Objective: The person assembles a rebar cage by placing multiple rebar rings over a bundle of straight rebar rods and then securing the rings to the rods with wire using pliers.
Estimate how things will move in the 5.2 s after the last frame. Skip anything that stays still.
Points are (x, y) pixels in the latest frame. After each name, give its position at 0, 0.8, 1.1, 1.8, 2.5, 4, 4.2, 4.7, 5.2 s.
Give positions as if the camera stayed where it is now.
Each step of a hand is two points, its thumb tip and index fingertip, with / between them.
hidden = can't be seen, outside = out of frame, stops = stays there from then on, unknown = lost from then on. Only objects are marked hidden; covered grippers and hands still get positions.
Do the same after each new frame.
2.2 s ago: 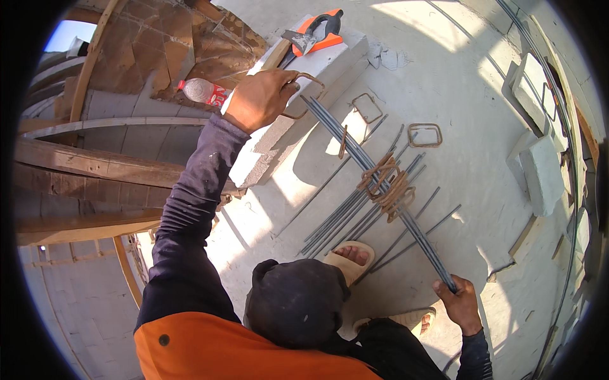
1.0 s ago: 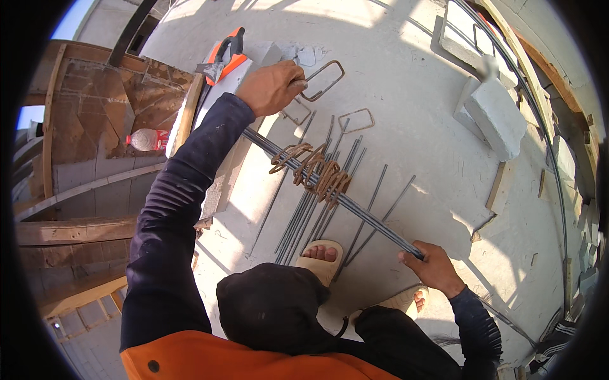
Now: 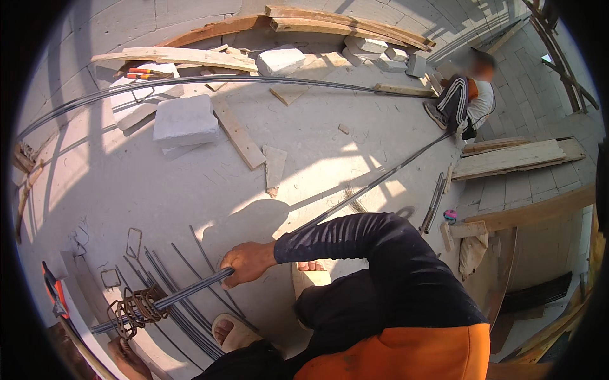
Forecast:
bundle of long rebar rods: (214, 279) (192, 271) (194, 264) (195, 265) (208, 258) (218, 255) (229, 267) (216, 260) (216, 260)
bunch of rusty rebar rings: (141, 308) (133, 311) (133, 306) (132, 309) (132, 308) (133, 298) (132, 325) (131, 317) (131, 317)
left hand: (122, 342)/(120, 340) (124, 337)/(126, 336) (109, 331)/(114, 326) (106, 333)/(112, 334) (98, 328)/(101, 312) (105, 318)/(116, 297) (147, 360)/(155, 350) (260, 254)/(272, 261) (318, 209)/(332, 218)
right hand: (226, 285)/(233, 279) (190, 290)/(212, 283) (191, 281)/(205, 280) (194, 279)/(196, 270) (226, 268)/(236, 258) (226, 266)/(228, 257) (214, 270)/(213, 252) (273, 183)/(274, 172) (420, 266)/(411, 267)

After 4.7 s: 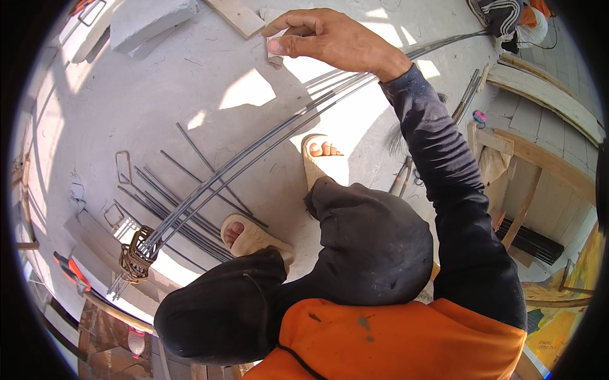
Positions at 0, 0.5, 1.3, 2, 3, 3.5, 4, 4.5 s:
bundle of long rebar rods: (271, 138) (271, 138) (271, 138) (271, 138) (271, 138) (216, 147) (205, 153) (209, 161)
short rebar rod: (209, 188) (209, 188) (209, 188) (193, 214) hidden hidden hidden hidden
short rebar rod: (213, 171) (213, 171) (215, 174) (199, 205) hidden hidden hidden hidden
left hand: (265, 140)/(280, 145) (335, 79)/(352, 90) (198, 305)/(233, 318) (189, 241)/(182, 237) (165, 261)/(161, 248) (124, 274)/(120, 254) (114, 272)/(114, 251) (121, 282)/(121, 264)
right hand: (269, 52)/(273, 36) (454, 173)/(441, 168) (235, 199)/(240, 184) (207, 212)/(210, 193) (213, 254)/(199, 244) (186, 212)/(204, 175) (182, 217)/(206, 193) (188, 204)/(201, 189)

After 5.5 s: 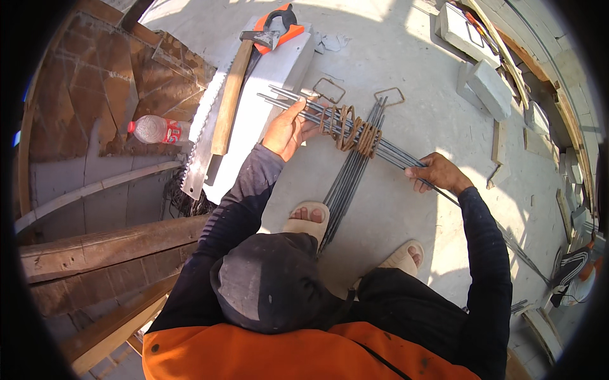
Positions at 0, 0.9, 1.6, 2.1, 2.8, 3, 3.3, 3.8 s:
bundle of long rebar rods: (407, 162) (410, 166) (420, 170) (416, 163) (416, 165) (413, 164) stops
bunch of rusty rebar rings: (353, 132) (348, 132) (362, 125) (366, 124) (369, 127) (364, 129) stops
left hand: (302, 98)/(317, 102) (295, 101)/(302, 107) (287, 104)/(295, 107) (301, 101)/(310, 111) (337, 116)/(330, 115) (329, 126)/(323, 132) (332, 107)/(324, 106) (336, 125)/(326, 132)
right hand: (405, 172)/(416, 178) (408, 160)/(411, 169) (427, 149)/(430, 160) (423, 147)/(427, 155) (418, 155)/(422, 160) (413, 153)/(423, 163) stops

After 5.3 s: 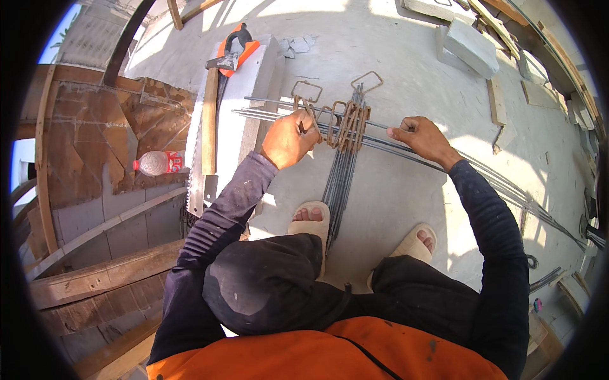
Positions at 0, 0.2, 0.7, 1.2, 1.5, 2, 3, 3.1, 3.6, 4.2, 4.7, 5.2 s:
left hand: (312, 133)/(306, 134) (318, 138)/(312, 137) (301, 140)/(295, 129) (294, 124)/(295, 111) (290, 137)/(296, 125) (315, 143)/(318, 133) (321, 127)/(312, 122) (317, 132)/(310, 129) (296, 115)/(291, 120) (305, 142)/(301, 140) (295, 125)/(289, 137) (295, 124)/(287, 133)

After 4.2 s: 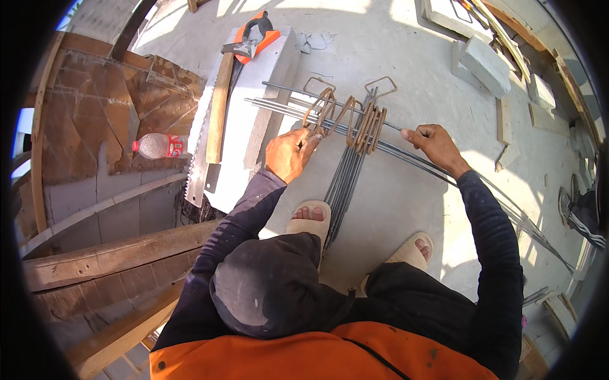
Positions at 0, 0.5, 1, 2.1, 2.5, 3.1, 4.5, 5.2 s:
bundle of long rebar rods: (407, 156) (407, 155) (408, 157) (407, 155) (408, 155) (415, 147) (397, 158) (395, 142)
bunch of rusty rebar rings: (351, 123) (354, 123) (354, 123) (356, 124) (356, 123) (358, 114) (341, 123) (331, 114)
left hand: (316, 140)/(312, 137) (309, 122)/(300, 133) (308, 120)/(299, 129) (320, 100)/(307, 108) (324, 137)/(318, 139) (338, 140)/(336, 125) (283, 116)/(293, 113) (286, 117)/(288, 119)
right hand: (403, 133)/(423, 151) (403, 134)/(425, 152) (403, 134)/(427, 152) (404, 135)/(425, 154) (404, 134)/(425, 153) (412, 122)/(429, 132) (392, 128)/(408, 144) (304, 140)/(299, 84)

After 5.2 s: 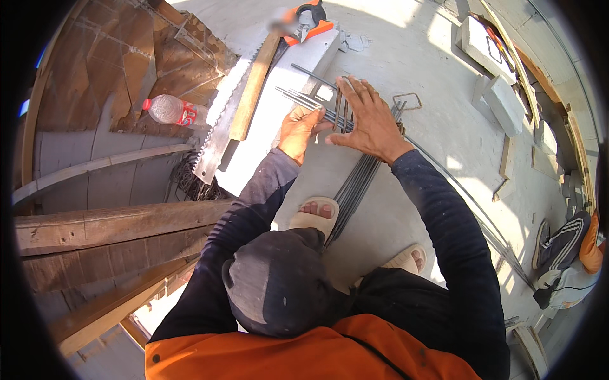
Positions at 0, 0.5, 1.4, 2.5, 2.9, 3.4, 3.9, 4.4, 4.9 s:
bundle of long rebar rods: (419, 157) (418, 158) (408, 163) (376, 140) (372, 140) (368, 139) (392, 153) (392, 152) (385, 151)
bunch of rusty rebar rings: (366, 118) (368, 115) (431, 176) hidden hidden hidden hidden (463, 220) hidden
left hand: (320, 110)/(320, 112) (321, 112)/(320, 120) (313, 109)/(313, 114) (321, 109)/(327, 114) (323, 109)/(326, 115) (324, 110)/(328, 116) (326, 112)/(328, 116) (331, 123)/(335, 127) (307, 113)/(321, 120)
right hand: (333, 136)/(342, 81) (333, 136)/(355, 85) (406, 182)/(422, 147) (325, 108)/(331, 104) (331, 107)/(335, 108) (323, 104)/(329, 102) (347, 119)/(351, 110) (409, 185)/(415, 161) (376, 139)/(381, 146)

